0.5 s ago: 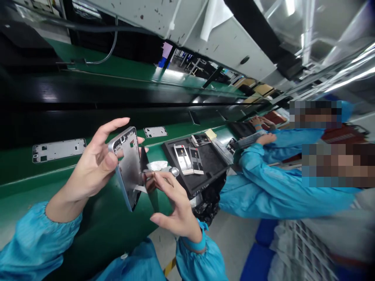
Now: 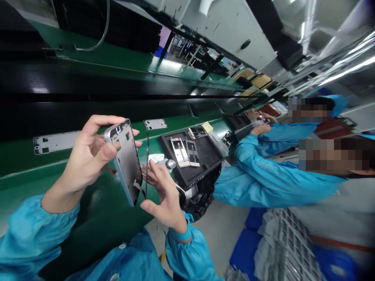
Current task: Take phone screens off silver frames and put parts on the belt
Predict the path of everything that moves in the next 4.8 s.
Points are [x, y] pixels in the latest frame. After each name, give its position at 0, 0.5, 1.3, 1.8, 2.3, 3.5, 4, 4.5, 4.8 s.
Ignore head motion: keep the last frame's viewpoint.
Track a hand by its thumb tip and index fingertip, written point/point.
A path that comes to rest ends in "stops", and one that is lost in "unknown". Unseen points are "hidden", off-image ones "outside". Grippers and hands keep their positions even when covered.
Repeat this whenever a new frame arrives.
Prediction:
black phone screen: [147, 166] [138, 157] [138, 191] [141, 185] [117, 165] [117, 158] [160, 122] [167, 112] [167, 115]
left hand: [113, 138]/[124, 122] [134, 145]/[133, 128] [138, 143]/[161, 157] [146, 155]/[157, 153] [93, 112]/[120, 122] [52, 113]/[103, 107] [114, 88]/[132, 97] [158, 98]/[152, 97] [161, 104]/[156, 99]
right hand: [141, 208]/[148, 161] [118, 190]/[137, 150] [165, 150]/[140, 172] [151, 152]/[151, 172] [139, 187]/[132, 210] [142, 180]/[137, 197] [198, 147]/[192, 150] [188, 151]/[195, 146] [189, 151]/[196, 148]

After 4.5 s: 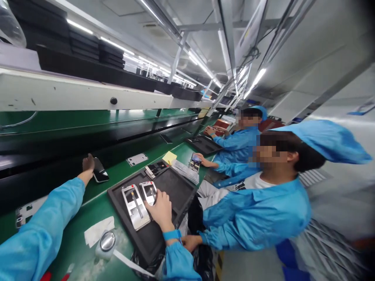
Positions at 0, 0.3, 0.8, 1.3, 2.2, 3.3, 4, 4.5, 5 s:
black phone screen: [100, 170] [108, 170] [110, 172] stops
silver phone frame: [137, 160] [137, 160] [142, 160] [53, 207] outside outside outside outside outside
black phone screen: [150, 194] [153, 196] [155, 196] [164, 193] outside outside hidden hidden hidden
left hand: [101, 153]/[97, 153] [111, 156]/[106, 152] [140, 160]/[138, 156] [9, 183]/[34, 175] outside outside unknown
right hand: [148, 202]/[156, 192] [150, 202]/[158, 194] [152, 201]/[160, 197] [156, 196]/[170, 194] outside outside outside unknown

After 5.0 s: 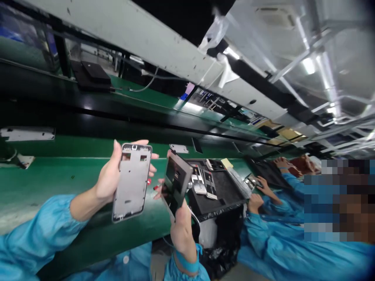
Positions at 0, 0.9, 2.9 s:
silver phone frame: [132, 182] [142, 181] hidden
black phone screen: [155, 176] [152, 183] [144, 214]
left hand: [119, 137]/[147, 143] [140, 161]/[145, 144] [154, 184]/[168, 188]

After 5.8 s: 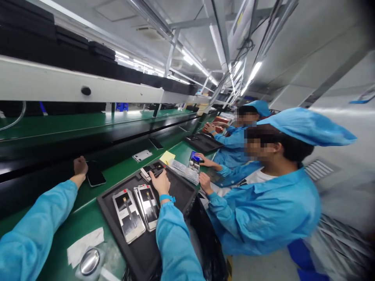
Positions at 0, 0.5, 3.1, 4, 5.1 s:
black phone screen: [94, 173] [105, 167] stops
silver phone frame: [142, 156] [145, 155] [37, 276] [86, 251] outside
black phone screen: [155, 169] [156, 168] [72, 205] hidden hidden
left hand: [90, 150]/[85, 150] [143, 154]/[140, 150] unknown
right hand: [152, 170]/[161, 169] [153, 172]/[165, 170] [99, 199]/[115, 207] unknown

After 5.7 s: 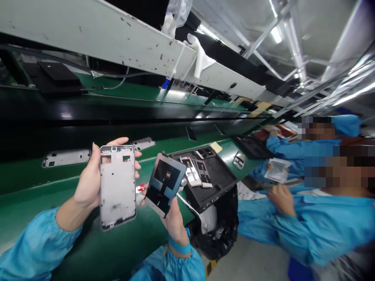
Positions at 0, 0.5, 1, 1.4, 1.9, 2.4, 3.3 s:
silver phone frame: [118, 186] [126, 176] [115, 174] [122, 179] [129, 184] [119, 183] hidden
black phone screen: [165, 185] [156, 178] [150, 189] [142, 183] [142, 175] [127, 176] [133, 217]
left hand: [99, 138]/[129, 139] [108, 141]/[124, 136] [95, 140]/[113, 137] [109, 156]/[116, 146] [124, 164]/[127, 153] [119, 161]/[124, 150] [139, 172]/[154, 176]
right hand: [171, 194]/[146, 187] [157, 199]/[151, 170] [149, 223]/[148, 187] [144, 228]/[144, 182] [135, 217]/[141, 172] [116, 208]/[130, 168] [149, 179]/[149, 198]

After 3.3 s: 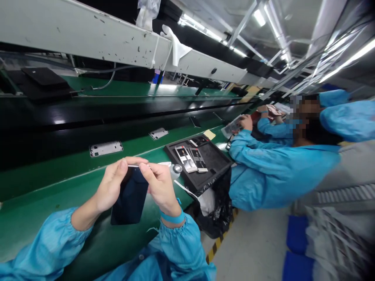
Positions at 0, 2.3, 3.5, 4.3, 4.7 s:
black phone screen: [130, 197] [158, 131] [167, 131] stops
silver phone frame: [158, 133] [158, 133] [120, 152] [150, 173] [155, 185]
black phone screen: [186, 158] [188, 155] hidden [155, 151] [153, 168]
left hand: [131, 158]/[147, 163] [162, 119]/[157, 118] [138, 125]/[150, 130] [145, 181]/[157, 155] [152, 206]/[165, 176]
right hand: [141, 163]/[145, 183] [187, 161]/[191, 158] unknown

